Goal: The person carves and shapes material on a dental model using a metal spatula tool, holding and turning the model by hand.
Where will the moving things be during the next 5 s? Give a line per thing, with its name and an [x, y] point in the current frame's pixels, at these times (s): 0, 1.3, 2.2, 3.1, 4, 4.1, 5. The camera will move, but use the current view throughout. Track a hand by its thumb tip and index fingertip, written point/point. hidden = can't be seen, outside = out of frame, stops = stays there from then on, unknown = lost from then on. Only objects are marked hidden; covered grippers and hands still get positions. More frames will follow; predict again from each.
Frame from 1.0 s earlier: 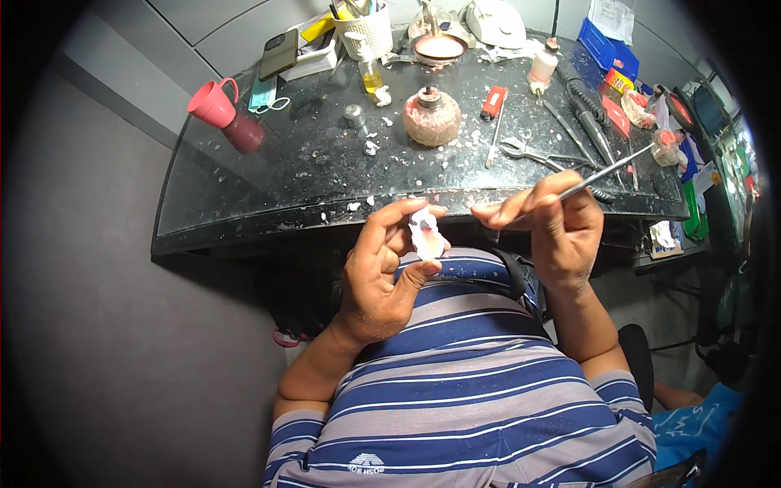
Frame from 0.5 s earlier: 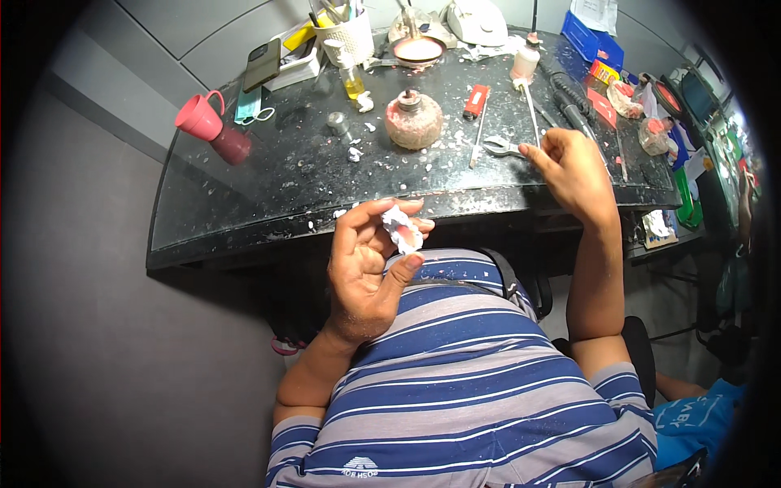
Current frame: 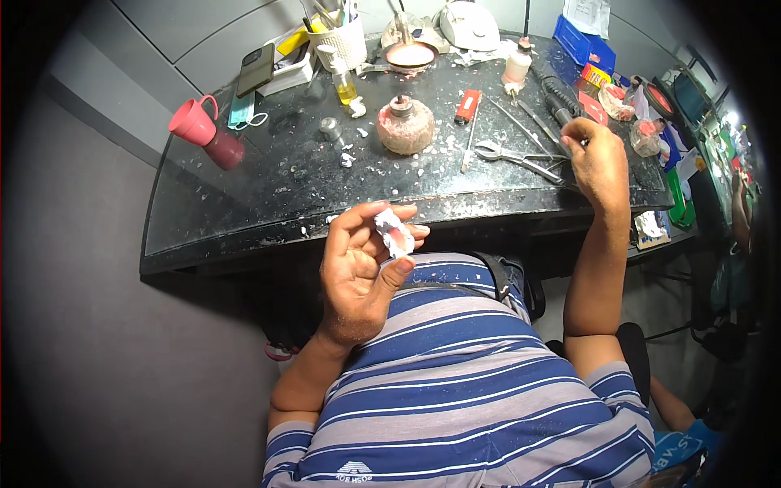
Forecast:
white dental model with pink wax: [394, 233] [408, 249] [411, 250] hidden [410, 251] stops
flat metal wax spatula: [539, 123] [510, 248] [502, 250] [503, 237] stops
left hand: [413, 256]/[385, 199] [427, 275]/[398, 215] [427, 271]/[401, 216] unknown
right hand: [566, 134]/[568, 132] [447, 253]/[443, 241] stops

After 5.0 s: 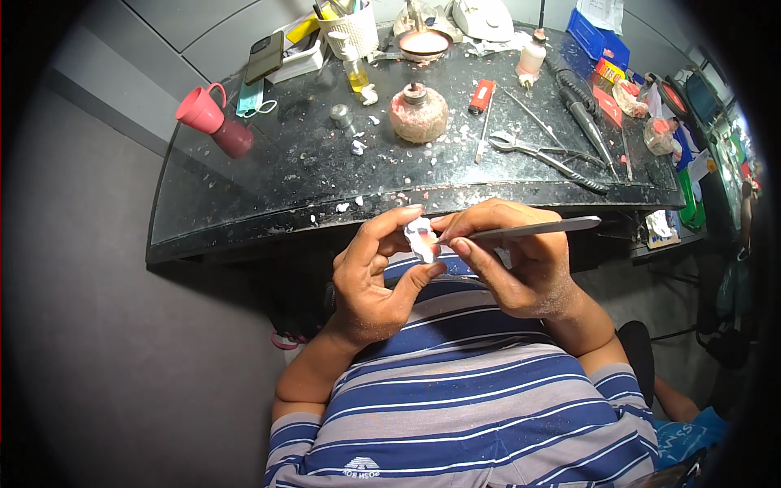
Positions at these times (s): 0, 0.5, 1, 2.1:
flat metal wax spatula: [517, 231] [515, 231] hidden [490, 107]

